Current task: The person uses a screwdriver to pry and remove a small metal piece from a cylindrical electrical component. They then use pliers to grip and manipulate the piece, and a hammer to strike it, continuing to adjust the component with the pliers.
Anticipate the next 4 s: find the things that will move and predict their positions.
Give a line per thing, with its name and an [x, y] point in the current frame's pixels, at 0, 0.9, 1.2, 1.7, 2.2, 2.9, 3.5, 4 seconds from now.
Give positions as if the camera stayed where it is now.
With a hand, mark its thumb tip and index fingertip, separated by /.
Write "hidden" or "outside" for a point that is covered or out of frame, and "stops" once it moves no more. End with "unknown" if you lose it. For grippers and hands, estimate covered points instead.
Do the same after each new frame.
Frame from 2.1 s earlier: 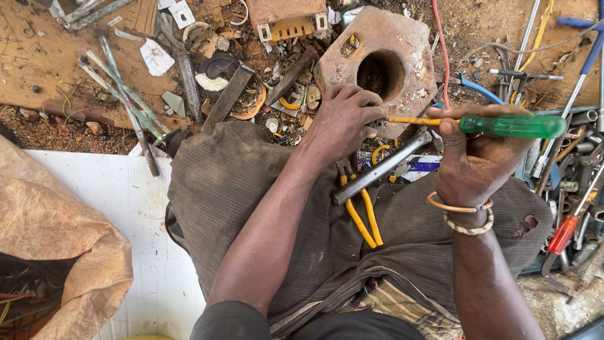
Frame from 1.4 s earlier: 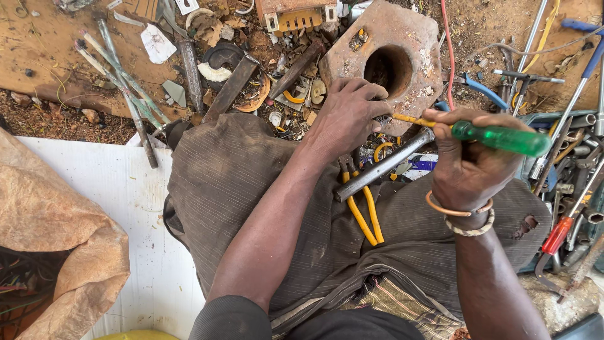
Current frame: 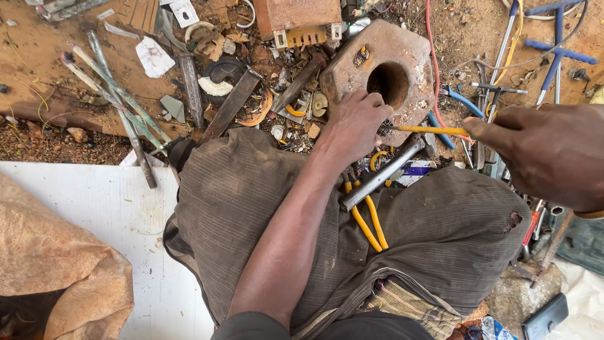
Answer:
green-handled screwdriver with yellow shaft: [461, 131] [462, 143] [447, 140] [449, 151] [456, 144] [453, 135] [448, 140] [444, 127]
small dark electrical component with red wire: [385, 128] [386, 132] [387, 131] [391, 141] [386, 133] [384, 129] [383, 126] [385, 124]
left hand: [377, 134]/[389, 110] [375, 131]/[394, 120] [376, 131]/[391, 118] [380, 132]/[391, 130] [375, 124]/[392, 118] [374, 120]/[391, 118] [370, 117]/[389, 113] [373, 121]/[388, 113]
right hand: [503, 162]/[477, 128] [470, 154]/[463, 141] [477, 166]/[466, 149] [480, 175]/[466, 156] [458, 156]/[458, 145] [457, 141]/[457, 138] [456, 147]/[454, 140] [458, 123]/[463, 102]

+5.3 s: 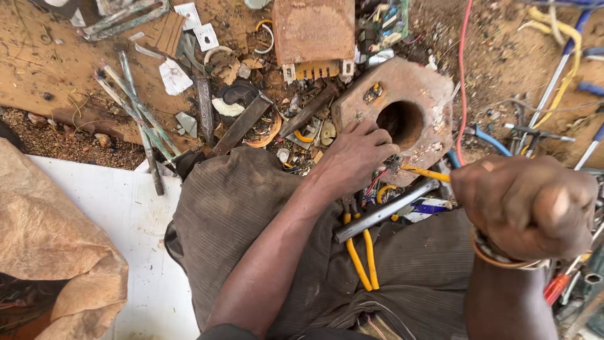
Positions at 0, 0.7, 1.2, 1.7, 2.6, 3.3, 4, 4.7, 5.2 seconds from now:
green-handled screwdriver with yellow shaft: [447, 178] [471, 201] [474, 201] [479, 183] [452, 181] [462, 163] [455, 175] [490, 199] [494, 207]
left hand: [379, 168]/[395, 152] [385, 169]/[396, 152] [381, 166]/[396, 151] [376, 162]/[398, 151] [376, 160]/[395, 150] [389, 164]/[397, 151] [387, 160]/[402, 150] [386, 153]/[409, 158] [394, 157]/[413, 156]
right hand: [576, 207]/[519, 220] [584, 256]/[515, 248] [596, 254]/[520, 248] outside/[533, 233] [596, 191]/[536, 210] [600, 169]/[527, 187] [591, 202]/[522, 202] [516, 215]/[550, 219] [519, 215]/[547, 226]

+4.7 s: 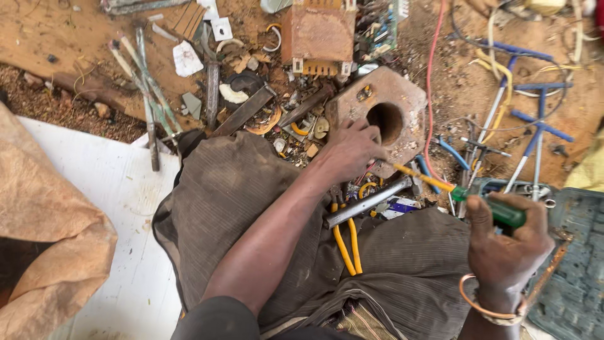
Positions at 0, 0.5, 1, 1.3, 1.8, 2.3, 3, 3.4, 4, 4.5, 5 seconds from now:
green-handled screwdriver with yellow shaft: [453, 191] [456, 197] [440, 187] [435, 183] [432, 196] [392, 168] [378, 146] [384, 138] [405, 147] [449, 213] [446, 208]
small dark electrical component with red wire: hidden hidden [370, 150] [362, 145] [357, 143] [359, 147] [363, 156] [364, 142] [367, 151] [378, 160] [380, 163]
left hand: [365, 157]/[385, 162] [371, 162]/[387, 162] [357, 174]/[342, 172] [363, 167]/[342, 173] [347, 160]/[337, 159] [352, 160]/[337, 160] [316, 194]/[303, 195] [77, 222]/[85, 204] [329, 128]/[328, 121] [377, 174]/[379, 143] [376, 171]/[385, 163]
right hand: [473, 202]/[497, 206] [476, 201]/[496, 211] [454, 190]/[481, 201] [449, 181]/[467, 193] [440, 217]/[437, 203] [374, 161]/[380, 154] [358, 150]/[367, 141] [360, 141]/[368, 134] [392, 161]/[404, 146] [449, 228]/[457, 211] [448, 225]/[452, 210]

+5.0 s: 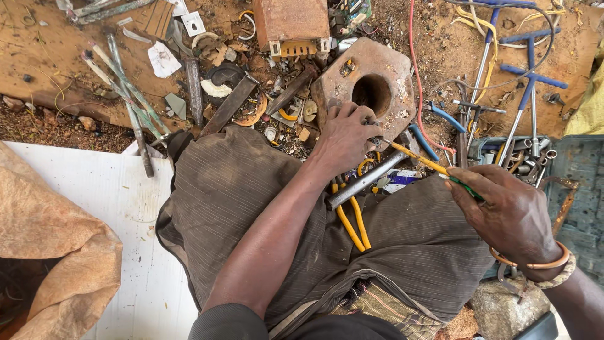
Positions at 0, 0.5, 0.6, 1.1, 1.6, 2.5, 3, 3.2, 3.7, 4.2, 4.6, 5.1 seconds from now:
green-handled screwdriver with yellow shaft: [445, 171] [448, 168] [449, 167] [461, 160] [460, 165] [448, 150] [457, 161] [446, 142] [427, 125] [424, 146] [433, 144] [410, 142]
small dark electrical component with red wire: [374, 138] [380, 141] [380, 141] [384, 144] [383, 145] [383, 147] [377, 140] [375, 137] [369, 129] [367, 146] [370, 140] [372, 146]
left hand: [371, 147]/[379, 137] [370, 141]/[385, 139] [371, 141]/[386, 137] [375, 140]/[377, 133] [380, 150]/[380, 147] [382, 149]/[380, 132] [382, 146]/[383, 134] [377, 139]/[381, 131] [376, 144]/[376, 111] [366, 164]/[367, 132] [371, 153]/[373, 123] [374, 160]/[374, 129]
right hand: [449, 188]/[452, 172] [457, 189]/[460, 171] [460, 187]/[461, 170] [470, 175]/[461, 158] [491, 202]/[455, 171] [477, 168]/[459, 146] [483, 182]/[470, 159] [482, 165]/[470, 144] [463, 99]/[451, 94] [498, 147]/[472, 162] [512, 142]/[471, 146] [513, 139]/[475, 162]

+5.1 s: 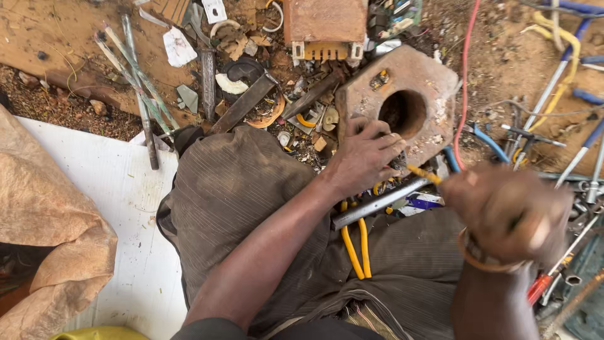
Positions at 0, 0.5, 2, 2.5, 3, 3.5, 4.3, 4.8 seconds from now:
green-handled screwdriver with yellow shaft: [440, 181] [460, 195] [450, 198] [443, 201] [491, 207] [493, 196] [479, 196] [480, 191]
small dark electrical component with red wire: [398, 162] [398, 162] [398, 161] [401, 159] [412, 159] [415, 158] [416, 163] [414, 164]
left hand: [398, 177]/[405, 143] [398, 178]/[402, 144] [398, 179]/[404, 141] [404, 176]/[408, 139] [403, 161]/[421, 155] [409, 162]/[423, 155] [403, 147]/[413, 140] [405, 155]/[418, 141]
right hand: [573, 213]/[515, 223] [566, 255]/[510, 235] [534, 261]/[492, 245] [505, 235]/[463, 226] [531, 216]/[543, 203] [543, 212]/[547, 189] [492, 211]/[505, 196] [533, 231]/[502, 185]

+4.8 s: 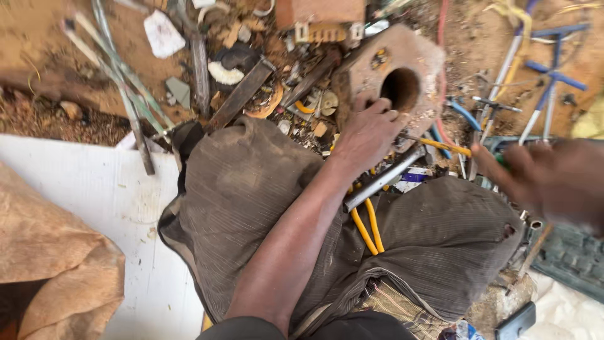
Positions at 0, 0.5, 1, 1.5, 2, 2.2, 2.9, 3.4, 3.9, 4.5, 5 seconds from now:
green-handled screwdriver with yellow shaft: [474, 154] [477, 164] [478, 164] [497, 153] [492, 134] stops
steel-handled hammer: [386, 178] [386, 178] [386, 178] [386, 178] [403, 186] [432, 201] [415, 187] [410, 183] [401, 188] [386, 213] [389, 221]
small dark electrical component with red wire: [401, 140] [398, 145] [398, 141] [379, 126] [368, 124] [369, 122] [373, 117] [371, 125] [368, 123] [364, 122] [359, 139]
left hand: [393, 132]/[403, 118] [388, 131]/[402, 125] [389, 142]/[399, 124] [364, 126]/[367, 125] [347, 129]/[342, 122] [349, 121]/[343, 116] [352, 119]/[350, 112] [350, 121]/[356, 115] [350, 122]/[345, 116] [344, 126]/[341, 127] [357, 109]/[352, 107]
right hand: [511, 185]/[480, 149] [484, 183]/[491, 169] [496, 186]/[489, 160] [461, 147]/[472, 143] [387, 149]/[386, 150] [410, 173]/[407, 176] [394, 190]/[393, 197] [393, 192]/[393, 200] [386, 193]/[384, 196] [375, 210]/[368, 201] [386, 235]/[399, 211]

